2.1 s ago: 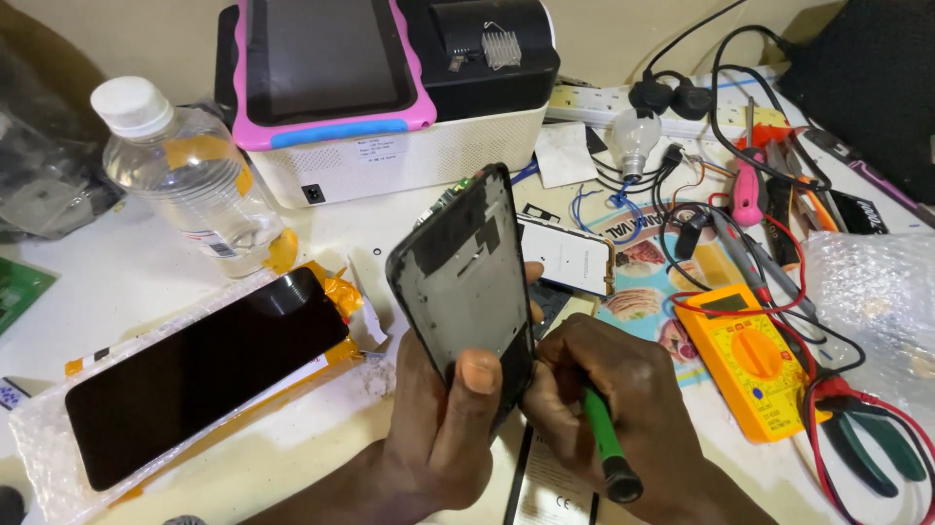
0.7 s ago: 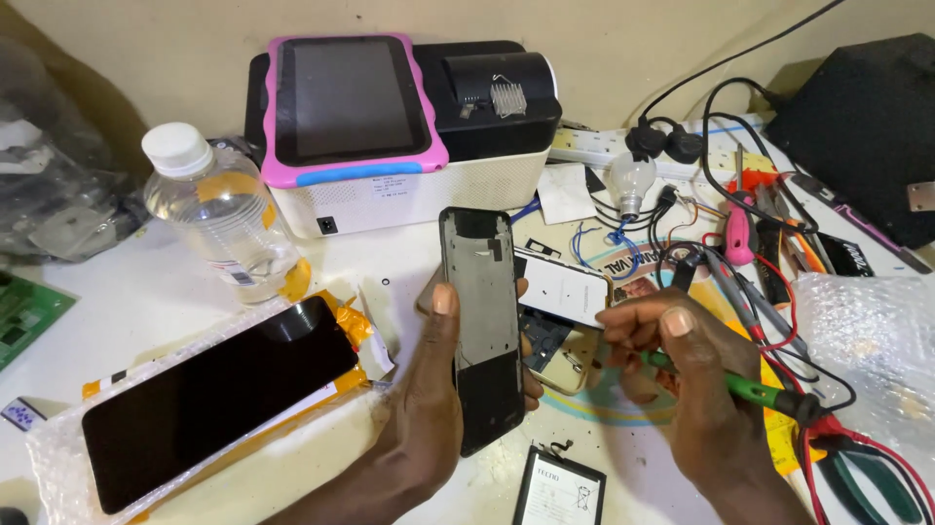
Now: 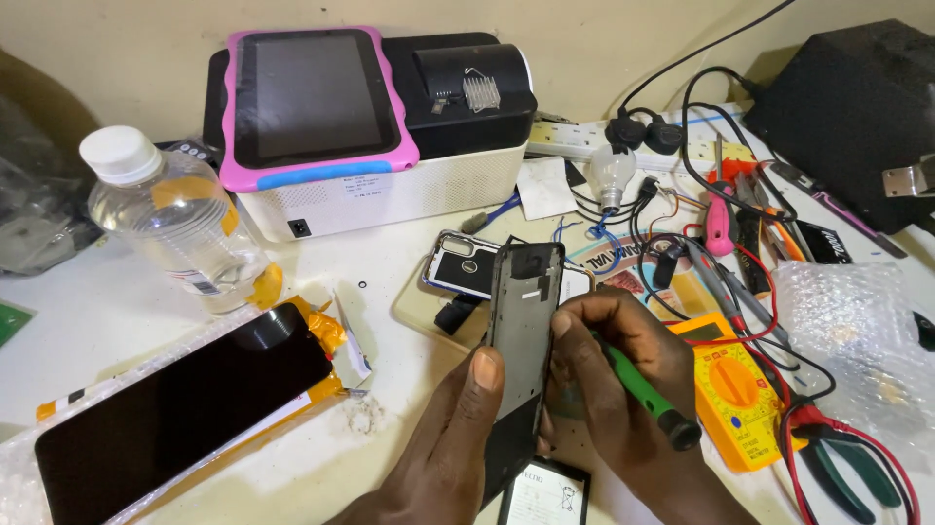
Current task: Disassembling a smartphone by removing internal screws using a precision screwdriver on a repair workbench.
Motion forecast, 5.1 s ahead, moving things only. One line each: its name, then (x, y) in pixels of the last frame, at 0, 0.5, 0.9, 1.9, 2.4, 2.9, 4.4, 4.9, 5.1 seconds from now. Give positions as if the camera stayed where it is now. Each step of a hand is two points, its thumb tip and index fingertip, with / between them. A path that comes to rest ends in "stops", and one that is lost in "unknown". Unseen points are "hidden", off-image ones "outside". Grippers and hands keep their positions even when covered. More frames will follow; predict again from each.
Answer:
black and silver smartphone frame: (519, 367) (507, 361) (485, 351) (509, 369) (525, 367) (529, 369) (551, 360) (527, 366) (522, 366)
green precision screwdriver: (631, 379) (604, 367) (586, 343) (615, 348) (627, 335) (636, 329) (626, 313) (722, 285) (675, 312)
left hand: (498, 414)/(496, 343) (541, 269)/(543, 172) (526, 274)/(525, 192) (562, 294)/(556, 199) (599, 309)/(584, 208) (587, 319)/(579, 233) (593, 273)/(611, 256) (537, 267)/(574, 266) (497, 372)/(535, 357)
right hand: (560, 317)/(553, 336) (566, 303)/(560, 319) (547, 286)/(542, 301) (544, 306)/(541, 316) (543, 304)/(541, 314) (547, 305)/(544, 315) (578, 277)/(570, 295) (632, 254)/(619, 277) (587, 270)/(577, 292)

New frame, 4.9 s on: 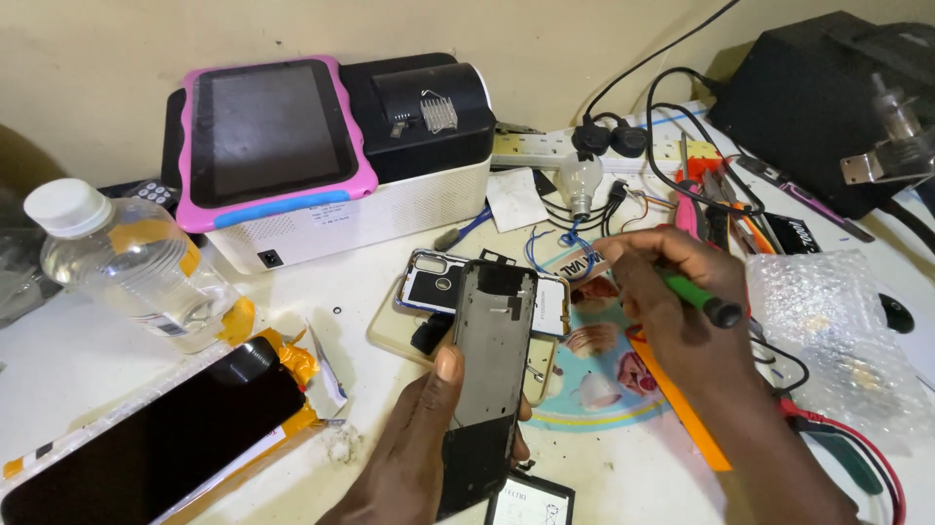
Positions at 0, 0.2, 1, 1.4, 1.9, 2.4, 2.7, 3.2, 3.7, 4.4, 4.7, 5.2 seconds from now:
green precision screwdriver: (684, 287) (640, 317) (624, 317) (606, 322) (633, 294) (625, 315) (627, 313) (611, 332) (715, 274) (668, 307) (633, 327) (587, 369)
left hand: (486, 288)/(532, 281) (462, 393)/(505, 373) (500, 448)/(472, 345) (510, 464)/(463, 346) (523, 476)/(479, 348) (524, 479)/(475, 340) (534, 452)/(485, 311) (596, 347)/(555, 285) (501, 297)/(572, 336) (440, 319)/(546, 382) (446, 322)/(547, 382) (463, 330)/(542, 394)
right hand: (595, 262)/(586, 285) (552, 282)/(545, 303) (538, 290)/(539, 301) (541, 291)/(543, 299) (616, 271)/(625, 280) (562, 286)/(562, 296) (553, 295)/(546, 305) (578, 287)/(574, 292) (633, 248)/(632, 250) (588, 282)/(565, 270) (563, 304)/(556, 299) (554, 305)/(568, 320)

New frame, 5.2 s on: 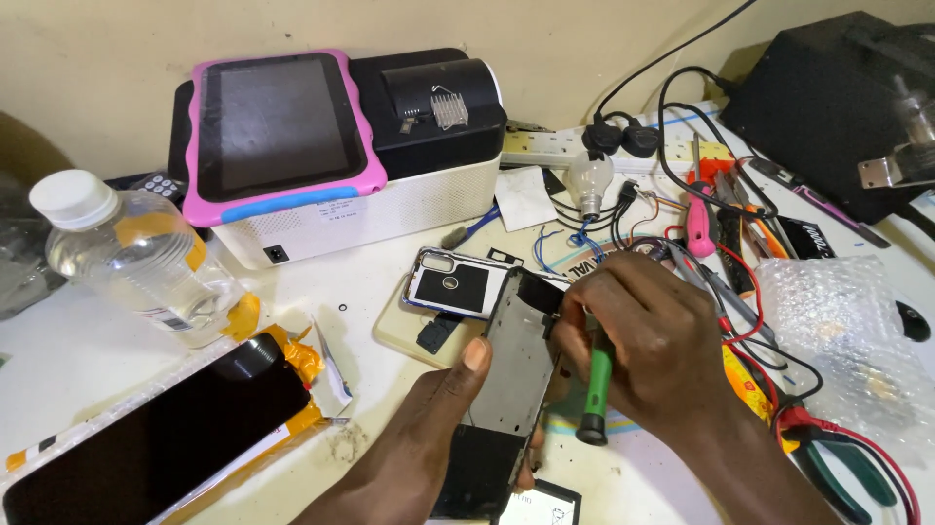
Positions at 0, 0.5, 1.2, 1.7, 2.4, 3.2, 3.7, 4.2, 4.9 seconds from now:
black and silver smartphone frame: (501, 394) (508, 393) (484, 381) (500, 388) (498, 388) (460, 375) (434, 427) (432, 445) (443, 454)
green precision screwdriver: (599, 372) (656, 326) (703, 296) (628, 331) (653, 318) (639, 326) (604, 355) (564, 386) (603, 381)
left hand: (474, 329)/(551, 397) (476, 337)/(558, 384) (442, 317)/(547, 382) (458, 325)/(552, 379) (460, 329)/(543, 366) (446, 286)/(476, 275) (497, 398)/(459, 291) (489, 415)/(465, 303) (508, 434)/(485, 314)
right hand: (566, 306)/(580, 321) (588, 293)/(589, 303) (637, 248)/(630, 262) (570, 296)/(566, 302) (564, 291)/(562, 303) (557, 298)/(550, 308) (522, 350)/(514, 351) (522, 383)/(529, 384) (543, 390)/(556, 396)

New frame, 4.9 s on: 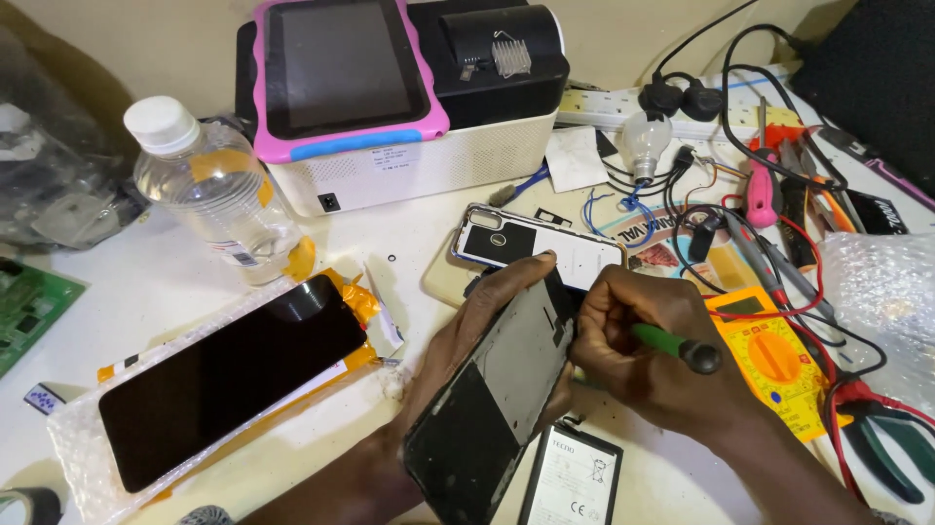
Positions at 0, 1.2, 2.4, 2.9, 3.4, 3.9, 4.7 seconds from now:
black and silver smartphone frame: (494, 394) (459, 344) (498, 385) (458, 347) (436, 337) (441, 348) (436, 336)
green precision screwdriver: (654, 337) (699, 320) (639, 388) (806, 291) (710, 293) (698, 298) (683, 309)
left hand: (557, 381)/(542, 260) (565, 333)/(527, 228) (566, 369)/(554, 260) (570, 343)/(534, 236) (552, 329)/(514, 223) stops
right hand: (589, 345)/(604, 349) (606, 294)/(613, 329) (608, 318)/(617, 326) (759, 245)/(706, 293) (611, 303)/(597, 293) (599, 310)/(606, 300) (585, 314)/(591, 302)

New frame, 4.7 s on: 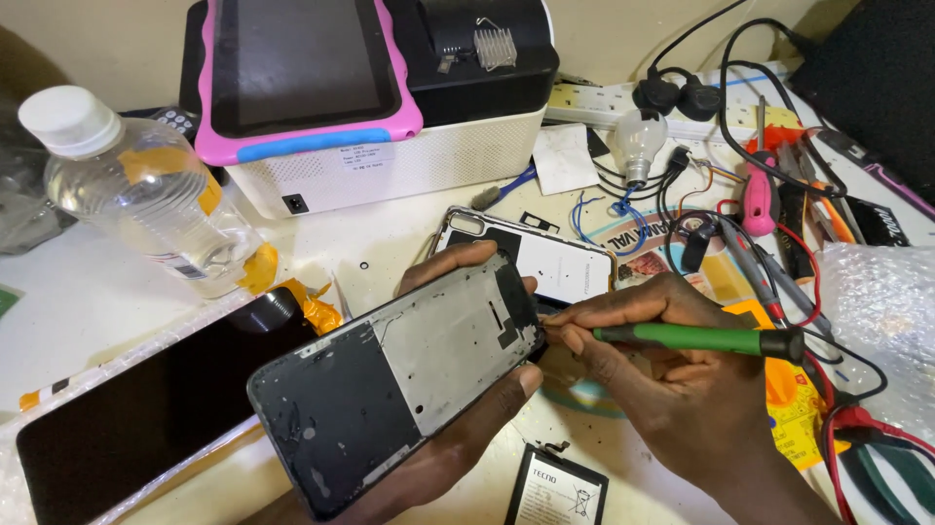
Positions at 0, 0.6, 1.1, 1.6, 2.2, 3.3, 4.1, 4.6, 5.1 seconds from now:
black and silver smartphone frame: (400, 376) (424, 350) (414, 320) (412, 320) (413, 321) (406, 320) (411, 320) (435, 363) (426, 417)
green precision screwdriver: (681, 337) (716, 316) (680, 323) (678, 318) (664, 317) (663, 317) (635, 356) (606, 404) (636, 400)
left hand: (532, 373)/(492, 251) (550, 403)/(539, 283) (455, 385)/(505, 340) (493, 369)/(511, 341) (501, 367)/(537, 336) (490, 359)/(543, 348) (498, 371)/(510, 325) (524, 384)/(537, 317) (530, 397)/(545, 333)
right hand: (574, 339)/(580, 326) (606, 312)/(628, 305) (584, 327)/(598, 323) (580, 325)/(594, 321) (571, 328)/(586, 327) (568, 329)/(584, 328) (558, 334)/(557, 339) (590, 380)/(584, 367) (582, 352)/(585, 354)

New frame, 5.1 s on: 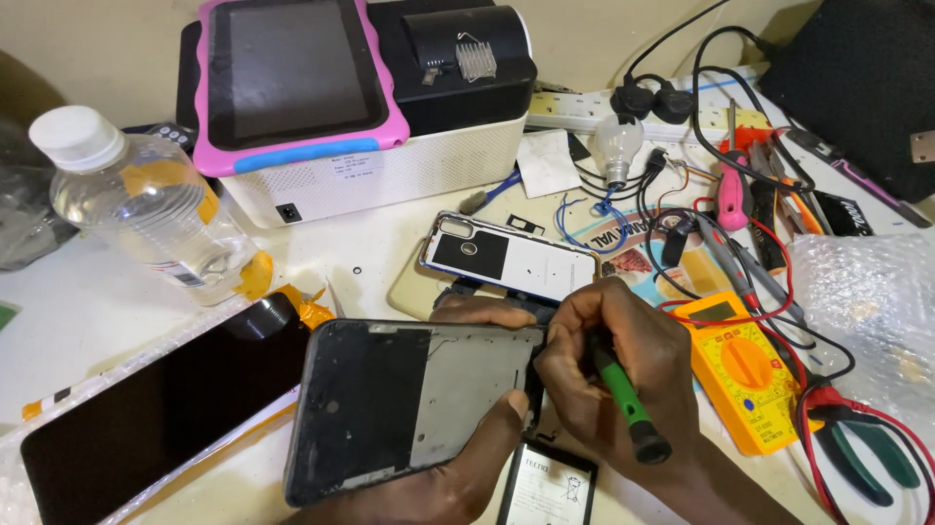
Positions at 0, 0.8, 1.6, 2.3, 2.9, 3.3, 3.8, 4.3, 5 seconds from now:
black and silver smartphone frame: (416, 404) (386, 352) (388, 353) (389, 366) (375, 363) (399, 416) (471, 441) (406, 341) (405, 330)
green precision screwdriver: (617, 385) (628, 353) (632, 354) (630, 361) (661, 377) (626, 382) (605, 405) (717, 370) (704, 324)
left hand: (513, 381)/(526, 322) (429, 398)/(502, 377) (442, 402)/(502, 389) (497, 384)/(496, 323) (488, 374)/(484, 303) (504, 381)/(509, 319) (527, 407)/(552, 345) (501, 381)/(518, 334) (442, 394)/(484, 379)
right hand: (565, 342)/(568, 344) (556, 332)/(542, 328) (552, 327)/(546, 342) (551, 318)/(542, 342) (568, 334)/(551, 337) (551, 338)/(560, 329) (560, 336)/(573, 352) (624, 325)/(631, 337) (681, 263)/(607, 278)

